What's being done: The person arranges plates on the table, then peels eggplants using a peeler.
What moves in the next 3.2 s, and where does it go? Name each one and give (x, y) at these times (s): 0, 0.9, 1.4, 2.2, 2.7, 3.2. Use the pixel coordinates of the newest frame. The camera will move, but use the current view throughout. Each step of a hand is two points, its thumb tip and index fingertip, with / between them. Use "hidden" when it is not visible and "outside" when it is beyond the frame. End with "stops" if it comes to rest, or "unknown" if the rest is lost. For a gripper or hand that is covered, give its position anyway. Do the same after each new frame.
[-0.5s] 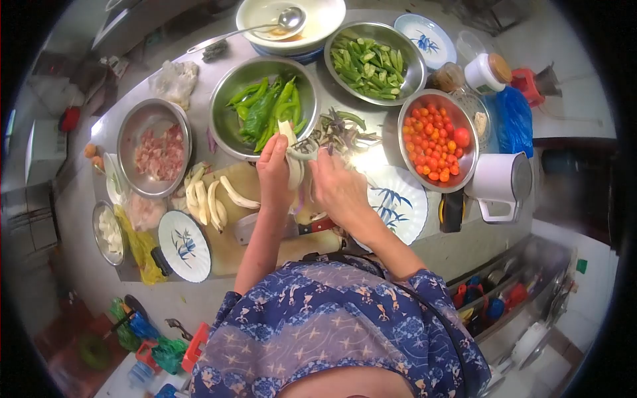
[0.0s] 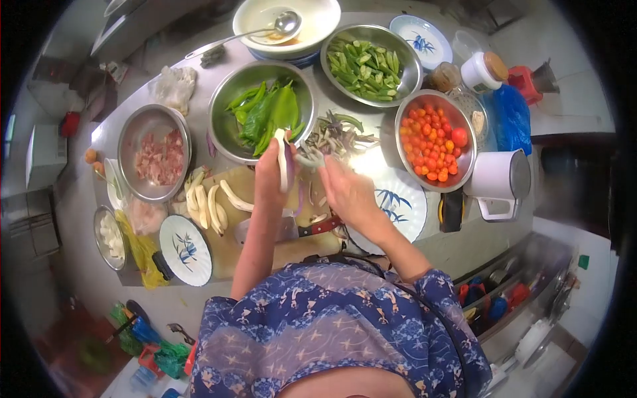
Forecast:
partly peeled eggplant: (284, 161) (275, 146) (285, 163) (268, 154) (271, 150) (278, 160)
vegetable peeler: (312, 157) (293, 185) (298, 148) (294, 186) (283, 175) (296, 145)
left hand: (268, 140)/(287, 131) (256, 133)/(269, 124) (276, 141)/(291, 139) (252, 135)/(274, 130) (263, 135)/(275, 129) (269, 142)/(284, 134)
right hand: (321, 172)/(330, 168) (302, 198)/(309, 195) (309, 160)/(317, 161) (307, 199)/(313, 187) (295, 190)/(302, 187) (304, 157)/(312, 156)

